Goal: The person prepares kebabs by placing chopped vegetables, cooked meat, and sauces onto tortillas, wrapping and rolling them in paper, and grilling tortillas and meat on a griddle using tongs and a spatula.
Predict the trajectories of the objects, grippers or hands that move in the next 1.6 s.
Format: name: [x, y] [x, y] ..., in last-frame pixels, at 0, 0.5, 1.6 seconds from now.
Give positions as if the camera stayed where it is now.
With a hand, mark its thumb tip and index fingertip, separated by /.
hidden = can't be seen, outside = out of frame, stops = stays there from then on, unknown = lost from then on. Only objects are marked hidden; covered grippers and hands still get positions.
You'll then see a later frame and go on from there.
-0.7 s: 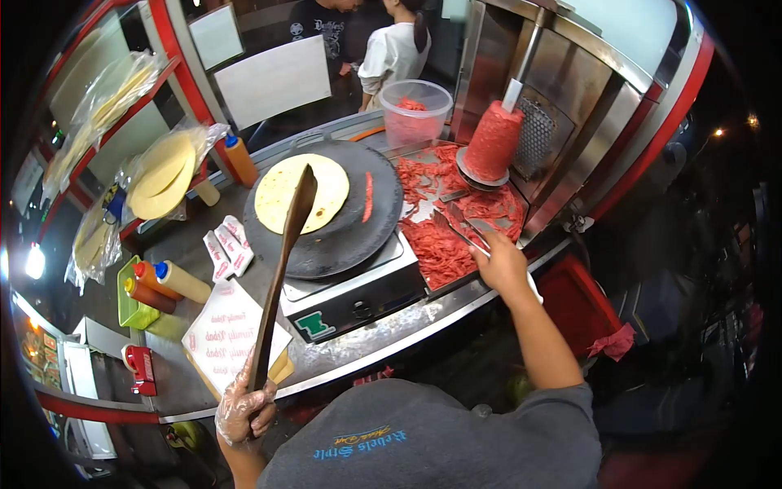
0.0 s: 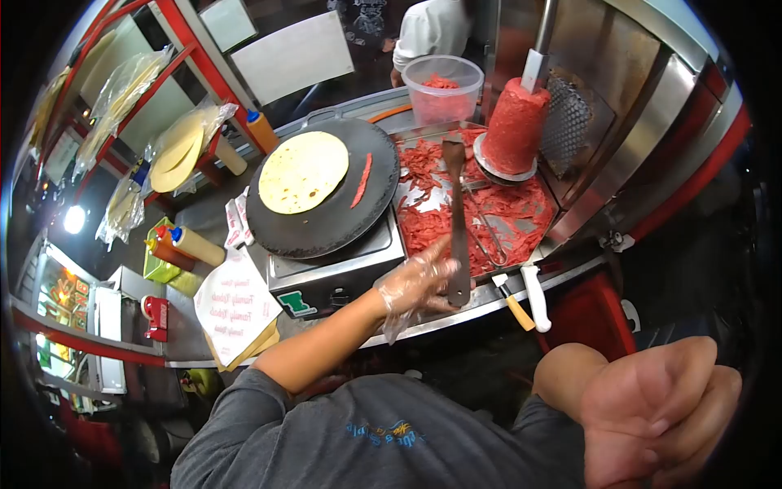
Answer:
long wooden spatula: [458, 220] [438, 235] [438, 235]
left hand: [457, 265]/[452, 239] [231, 304]/[240, 302] [171, 400]/[171, 383]

